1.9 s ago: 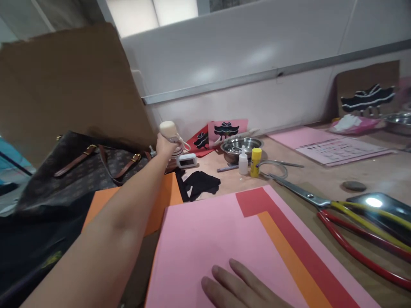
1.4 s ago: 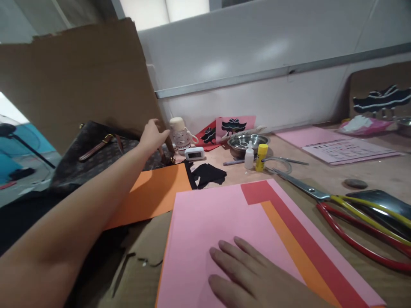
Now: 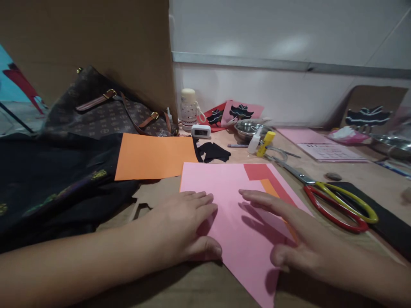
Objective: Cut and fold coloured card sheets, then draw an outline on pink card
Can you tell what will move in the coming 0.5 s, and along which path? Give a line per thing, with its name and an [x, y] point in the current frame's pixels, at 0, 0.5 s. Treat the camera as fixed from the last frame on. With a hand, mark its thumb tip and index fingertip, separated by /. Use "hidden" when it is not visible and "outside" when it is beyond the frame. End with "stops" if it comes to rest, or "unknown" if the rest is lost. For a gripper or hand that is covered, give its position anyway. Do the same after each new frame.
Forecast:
left hand: [223, 257]/[215, 212] [214, 263]/[214, 216]
right hand: [258, 251]/[241, 197] [254, 260]/[238, 207]

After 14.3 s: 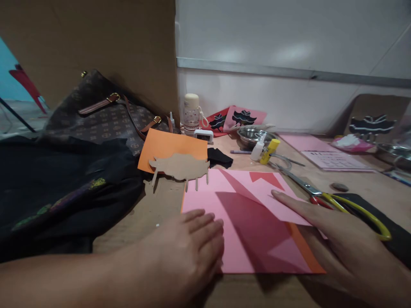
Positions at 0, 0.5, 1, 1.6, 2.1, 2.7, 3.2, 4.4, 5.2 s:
creased pink card sheet: hidden hidden hidden [263, 232] [260, 236] [252, 232] [253, 230] [256, 238] [256, 238]
purple pen: [241, 152] [241, 152] [241, 152] [241, 152] [241, 152] [241, 152] [241, 152] hidden [274, 135]
left hand: [219, 260]/[225, 238] [228, 284]/[237, 241] [223, 281]/[240, 237] [219, 239]/[226, 193] [226, 305]/[241, 234] [208, 260]/[238, 247] unknown

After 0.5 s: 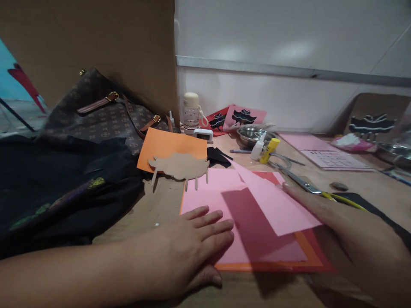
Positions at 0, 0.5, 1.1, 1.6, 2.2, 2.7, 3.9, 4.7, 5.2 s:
creased pink card sheet: hidden hidden [263, 231] [259, 235] [251, 231] [252, 229] [255, 237] stops
purple pen: [241, 151] [241, 151] [241, 151] [241, 151] [241, 151] [241, 151] hidden [273, 134] [269, 139]
left hand: [227, 284]/[236, 240] [222, 281]/[239, 237] [218, 238]/[226, 192] [225, 305]/[240, 233] [207, 260]/[237, 246] unknown

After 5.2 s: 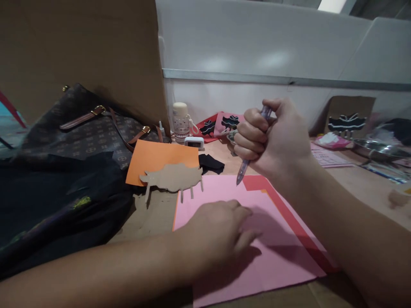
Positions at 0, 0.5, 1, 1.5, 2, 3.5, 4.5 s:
left hand: [257, 237]/[249, 226] [241, 198]/[249, 196] [240, 197]/[245, 201] stops

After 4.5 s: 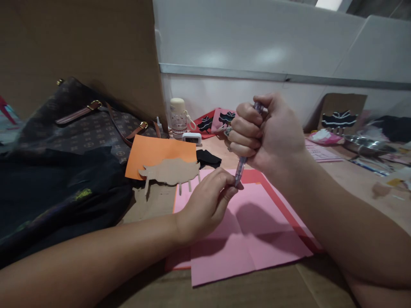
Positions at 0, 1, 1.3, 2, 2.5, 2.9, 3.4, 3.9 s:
creased pink card sheet: [243, 233] [243, 233] [243, 233] [243, 233] [243, 233] [243, 233] [243, 233] [246, 223]
purple pen: [247, 145] [247, 145] [247, 146] [246, 145] [247, 145] [247, 145] [246, 145] [274, 108]
left hand: [234, 187]/[239, 192] [234, 187]/[240, 192] [234, 187]/[240, 192] [234, 187]/[240, 192] [234, 188]/[240, 192] [234, 187]/[240, 192] [235, 186]/[239, 192] outside/[253, 229]
right hand: [251, 93]/[264, 119] [251, 95]/[264, 120] [251, 89]/[264, 120] [250, 95]/[263, 121] [250, 96]/[264, 121] [250, 96]/[264, 120] [249, 86]/[261, 122] [320, 51]/[255, 97]

